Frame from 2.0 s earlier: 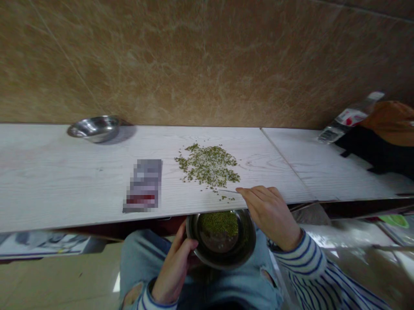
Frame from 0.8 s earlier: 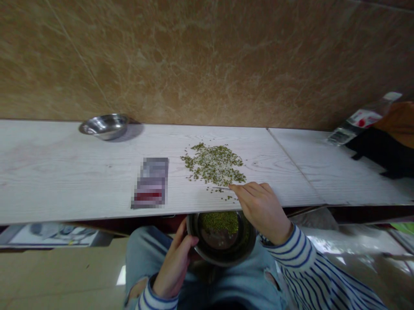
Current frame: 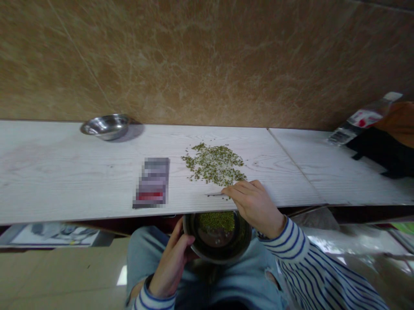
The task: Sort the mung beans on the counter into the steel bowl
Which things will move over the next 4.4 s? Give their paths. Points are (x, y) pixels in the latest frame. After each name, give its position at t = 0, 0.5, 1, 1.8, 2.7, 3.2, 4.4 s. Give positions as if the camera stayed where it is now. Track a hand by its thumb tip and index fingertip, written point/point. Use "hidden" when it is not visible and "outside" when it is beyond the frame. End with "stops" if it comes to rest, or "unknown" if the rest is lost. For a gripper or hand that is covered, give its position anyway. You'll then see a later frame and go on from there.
steel bowl containing mung beans: (217, 236) (225, 237) (234, 238) (226, 238) (223, 236) (223, 235) (229, 236)
clear plastic spoon: (215, 194) (229, 190) (228, 198) (218, 196) (222, 179) (227, 163) (241, 157)
left hand: (193, 234)/(190, 214) (201, 234)/(197, 214) (211, 236)/(205, 215) (202, 236)/(199, 214) (197, 235)/(192, 215) (199, 233)/(192, 215) (205, 234)/(200, 216)
right hand: (232, 196)/(222, 194) (246, 196)/(236, 191) (244, 209)/(235, 198) (235, 206)/(224, 196) (234, 183)/(227, 178) (240, 166)/(233, 161) (250, 159)/(246, 156)

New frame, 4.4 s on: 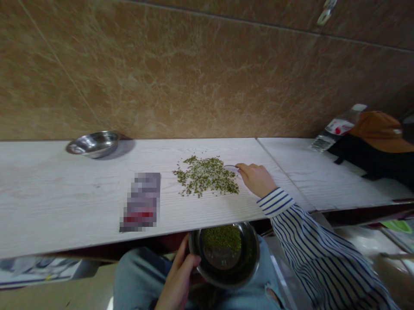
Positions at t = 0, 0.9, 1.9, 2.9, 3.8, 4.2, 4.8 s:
clear plastic spoon: (232, 168) (228, 190) (237, 205) (244, 212) (239, 209) (238, 208) (235, 205)
right hand: (240, 170)/(237, 167) (240, 196)/(234, 187) (252, 213)/(244, 203) (258, 219)/(248, 209) (254, 217)/(245, 206) (252, 215)/(243, 205) (249, 212)/(240, 201)

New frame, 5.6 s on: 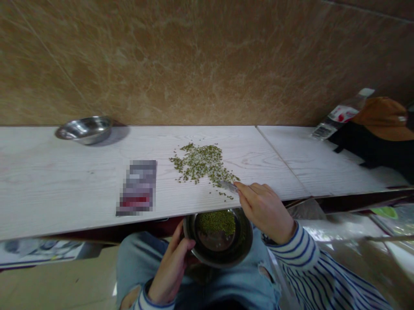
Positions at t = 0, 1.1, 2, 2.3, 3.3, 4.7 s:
steel bowl containing mung beans: (218, 238) (214, 237) (210, 235) (213, 234) (219, 236) (213, 238)
clear plastic spoon: (228, 186) (222, 183) (216, 189) (220, 190) (214, 201) (209, 203)
left hand: (194, 238)/(189, 218) (190, 237)/(187, 217) (185, 235)/(182, 215) (189, 235)/(185, 214) (195, 237)/(192, 216) (188, 239)/(185, 218)
right hand: (241, 193)/(233, 183) (235, 191)/(228, 182) (231, 194)/(221, 189) (238, 195)/(228, 189) (228, 210)/(220, 197) (227, 208)/(216, 199)

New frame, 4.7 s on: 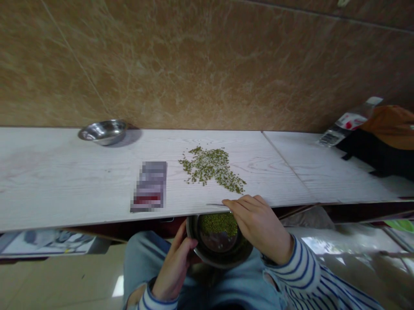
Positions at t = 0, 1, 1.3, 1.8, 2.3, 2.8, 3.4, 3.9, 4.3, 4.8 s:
steel bowl containing mung beans: (220, 239) (223, 237) (226, 238) stops
clear plastic spoon: (217, 204) (234, 165) (239, 169) (253, 165) (242, 175) (237, 180) (253, 185) (246, 190) (249, 197) (246, 196)
left hand: (196, 237)/(193, 218) (200, 234)/(195, 218) (201, 235)/(197, 218) (203, 237)/(199, 219) (205, 237)/(200, 219) (204, 238)/(198, 219) stops
right hand: (235, 209)/(224, 200) (242, 167)/(236, 162) (248, 171)/(244, 166) (263, 167)/(258, 162) (249, 177)/(242, 172) (244, 184)/(238, 178) (265, 190)/(259, 183) (258, 196)/(251, 187) (264, 203)/(256, 195) (258, 202)/(251, 193)

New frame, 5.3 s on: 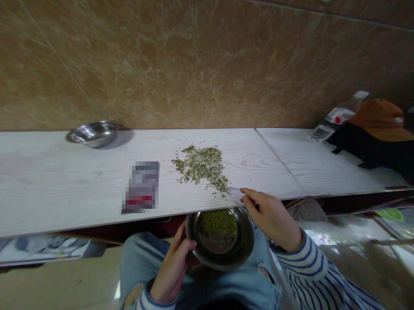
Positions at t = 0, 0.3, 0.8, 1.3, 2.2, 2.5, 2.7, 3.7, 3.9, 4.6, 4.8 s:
clear plastic spoon: (235, 194) (235, 194) (232, 195) (238, 191) (232, 193) (232, 190) (234, 189) (229, 188) (228, 188) (224, 185) (223, 185)
right hand: (247, 198)/(239, 190) (247, 198)/(239, 190) (246, 199)/(238, 191) (248, 195)/(241, 187) (244, 196)/(236, 188) (242, 194)/(235, 186) (244, 193)/(237, 185) (240, 191)/(233, 183) (239, 191)/(232, 183) (236, 190)/(228, 182) (235, 190)/(228, 182)

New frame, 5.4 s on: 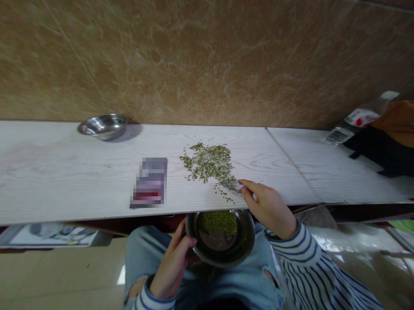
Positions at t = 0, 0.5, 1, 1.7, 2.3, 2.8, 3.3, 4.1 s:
clear plastic spoon: (233, 184) (229, 182) (222, 185) (217, 183) (214, 181) (211, 186) (211, 192) (233, 189)
right hand: (245, 190)/(237, 181) (239, 185)/(233, 178) (235, 186)/(227, 180) (229, 185)/(222, 179) (226, 183)/(219, 177) (225, 186)/(215, 182) (224, 189)/(215, 187) (246, 194)/(238, 186)

